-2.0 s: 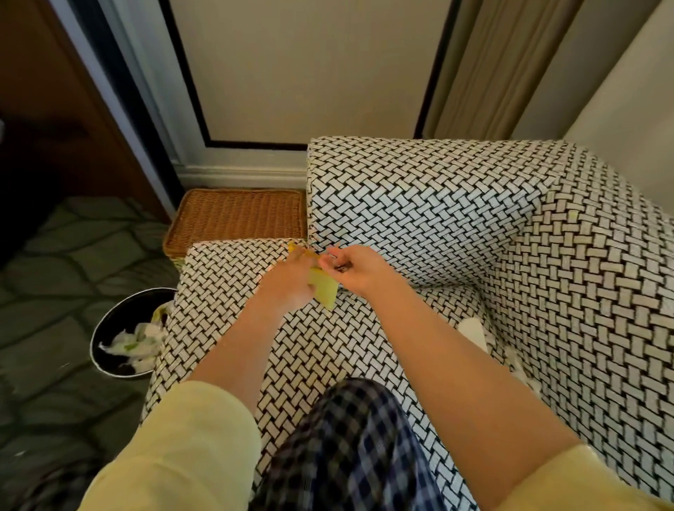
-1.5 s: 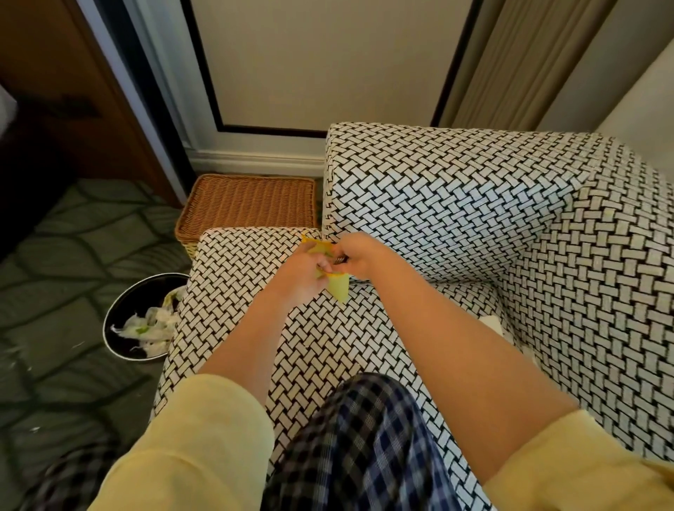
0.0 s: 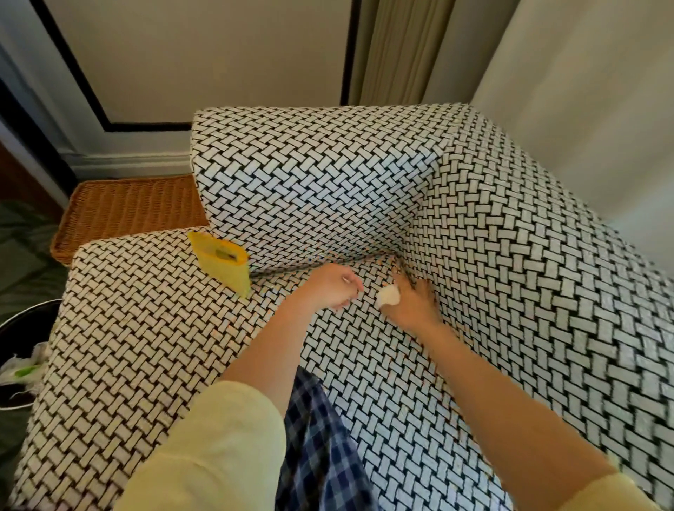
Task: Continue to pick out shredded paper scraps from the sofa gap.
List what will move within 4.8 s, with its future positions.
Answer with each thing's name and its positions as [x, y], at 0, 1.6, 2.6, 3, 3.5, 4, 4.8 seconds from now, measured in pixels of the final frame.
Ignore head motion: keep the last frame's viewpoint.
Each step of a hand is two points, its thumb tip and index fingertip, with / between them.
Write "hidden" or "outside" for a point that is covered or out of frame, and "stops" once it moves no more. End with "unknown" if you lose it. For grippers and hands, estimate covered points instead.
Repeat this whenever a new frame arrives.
white shredded paper scraps: [388, 296] [403, 309] [384, 291] [399, 309] [407, 322] [426, 333] [412, 329]
left hand: [353, 288]/[363, 288] [391, 320]/[410, 321] [379, 299]/[377, 293] [392, 317]/[405, 319] [405, 326]/[403, 314] [407, 331]/[406, 323] [410, 330]/[414, 341]
right hand: [383, 307]/[395, 272] [425, 336]/[398, 282] [407, 313]/[400, 288] [433, 330]/[433, 309] [437, 369]/[447, 356] [433, 369]/[446, 325] [441, 346]/[437, 339]

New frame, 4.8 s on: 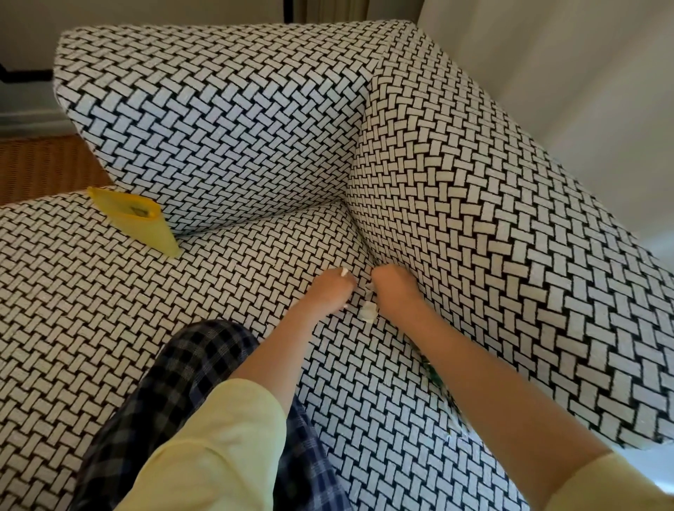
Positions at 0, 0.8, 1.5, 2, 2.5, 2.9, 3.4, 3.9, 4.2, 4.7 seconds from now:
white shredded paper scraps: [345, 273] [377, 280] [364, 281] [351, 278] [348, 300] [348, 300] [336, 309] [363, 305] [375, 292] [355, 324]
left hand: [351, 276]/[356, 286] [355, 274]/[362, 293] [361, 251]/[383, 277] [351, 273]/[354, 278] [346, 287]/[357, 284] [343, 290]/[355, 286] [336, 296]/[342, 289] [359, 281]/[367, 291] [382, 254]/[392, 270] [357, 298]/[355, 296]
right hand: [382, 288]/[379, 282] [385, 283]/[374, 288] [380, 281]/[379, 265] [389, 283]/[382, 254] [378, 291]/[385, 265] [384, 292]/[376, 255] [388, 298]/[365, 265] [386, 286]/[375, 273] [378, 279]/[376, 272] [395, 347]/[387, 316]

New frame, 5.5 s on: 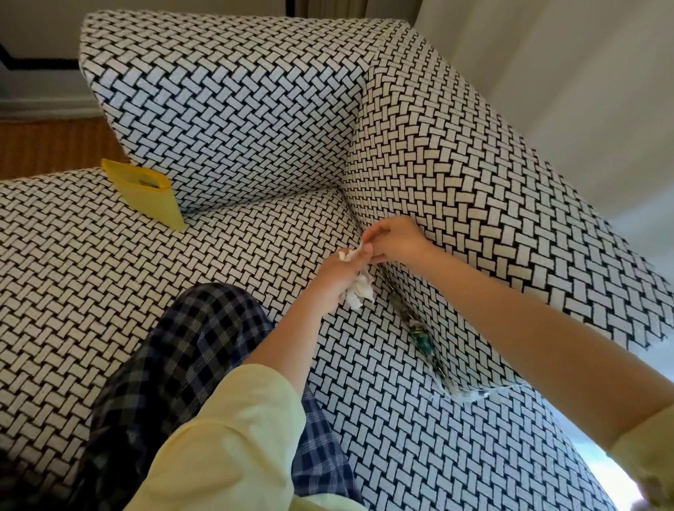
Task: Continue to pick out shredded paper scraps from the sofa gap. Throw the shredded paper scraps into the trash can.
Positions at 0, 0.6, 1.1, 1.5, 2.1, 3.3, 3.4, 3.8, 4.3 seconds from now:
white shredded paper scraps: [357, 284] [333, 268] [320, 244] [231, 216] outside outside outside stops
left hand: [379, 242]/[369, 258] [331, 247]/[331, 252] [321, 226]/[318, 231] [213, 175]/[226, 194] outside outside outside outside [52, 202]/[62, 199]
right hand: [366, 252]/[361, 244] [360, 300]/[361, 275] [329, 233]/[327, 229] [211, 195]/[216, 202] outside outside outside outside [35, 199]/[13, 208]

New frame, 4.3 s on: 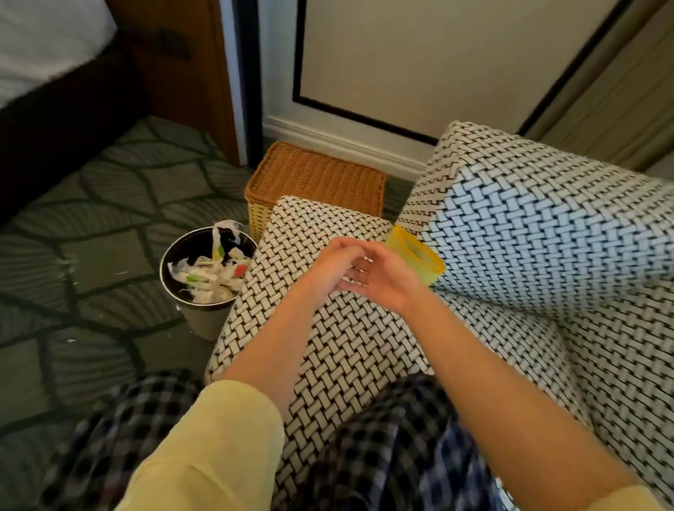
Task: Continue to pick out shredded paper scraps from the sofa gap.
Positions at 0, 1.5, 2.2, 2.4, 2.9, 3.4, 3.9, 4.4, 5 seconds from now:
silver coins: hidden hidden hidden hidden hidden hidden [649, 466] outside hidden
left hand: [362, 250]/[365, 248] [574, 425]/[575, 409] [574, 429]/[579, 417] [570, 438]/[575, 423] [566, 437]/[574, 432] [557, 432]/[563, 428] [571, 448]/[571, 436] outside/[622, 482] outside/[635, 503]
right hand: [356, 245]/[336, 243] [599, 458]/[586, 396] [603, 472]/[592, 405] [601, 479]/[589, 406] [604, 483]/[589, 410] [605, 482]/[594, 415] [647, 482]/[620, 454] outside [623, 442]/[637, 469]

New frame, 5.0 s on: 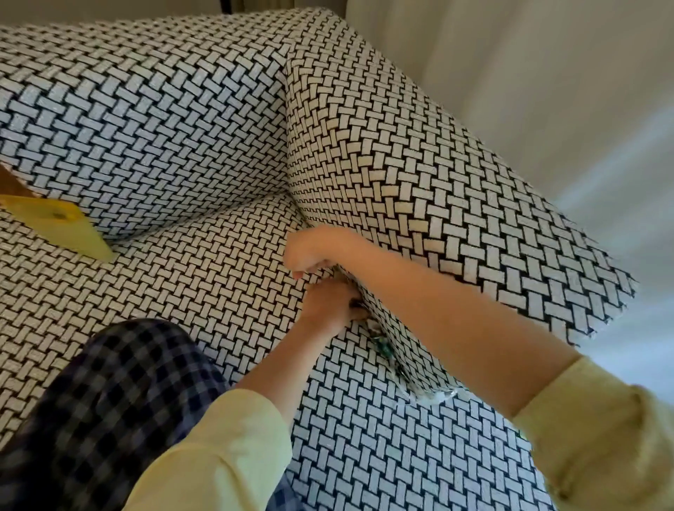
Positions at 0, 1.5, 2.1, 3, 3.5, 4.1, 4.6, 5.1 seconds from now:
yellow pouch: [59, 225] [59, 225] [59, 225] [59, 225] [59, 225] [59, 225] [81, 241] [77, 238]
silver coins: hidden hidden [321, 317] [309, 322] [224, 264] [30, 250] outside hidden
left hand: [364, 302]/[354, 292] [324, 300]/[347, 306] [321, 305]/[327, 310] [308, 303]/[322, 309] [220, 246]/[234, 246] [33, 232]/[33, 219] [1, 193]/[2, 182] outside
right hand: [294, 261]/[299, 275] [331, 309]/[319, 300] [355, 317]/[354, 287] [345, 305]/[332, 294] [228, 264]/[222, 242] [60, 195]/[44, 195] [54, 214]/[67, 216] [34, 224]/[52, 212]

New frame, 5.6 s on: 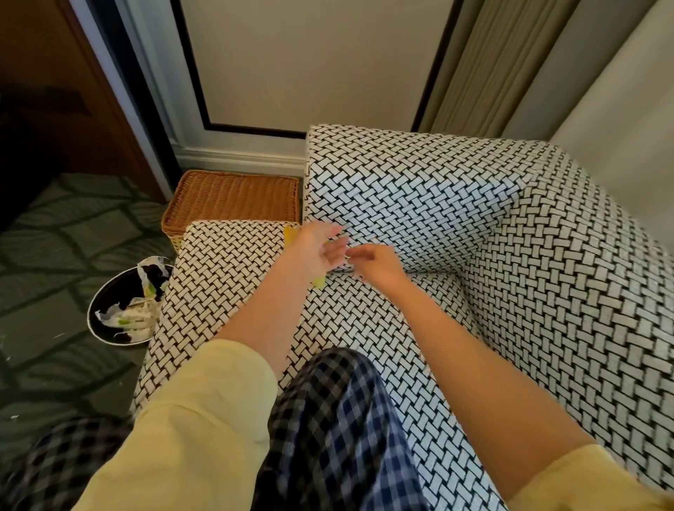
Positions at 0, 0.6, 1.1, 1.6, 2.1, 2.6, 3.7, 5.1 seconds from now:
left hand: [337, 234]/[346, 230] [467, 335]/[475, 329] [496, 391]/[499, 360] [495, 388]/[496, 362] [498, 375]/[505, 359] [500, 361]/[498, 368] [484, 345]/[484, 326] [453, 367]/[470, 361]
right hand: [355, 263]/[344, 254] [501, 403]/[475, 368] [494, 432]/[499, 386] [495, 411]/[493, 386] [497, 391]/[494, 376] [484, 392]/[487, 368] [484, 367]/[480, 354] [509, 375]/[505, 365]

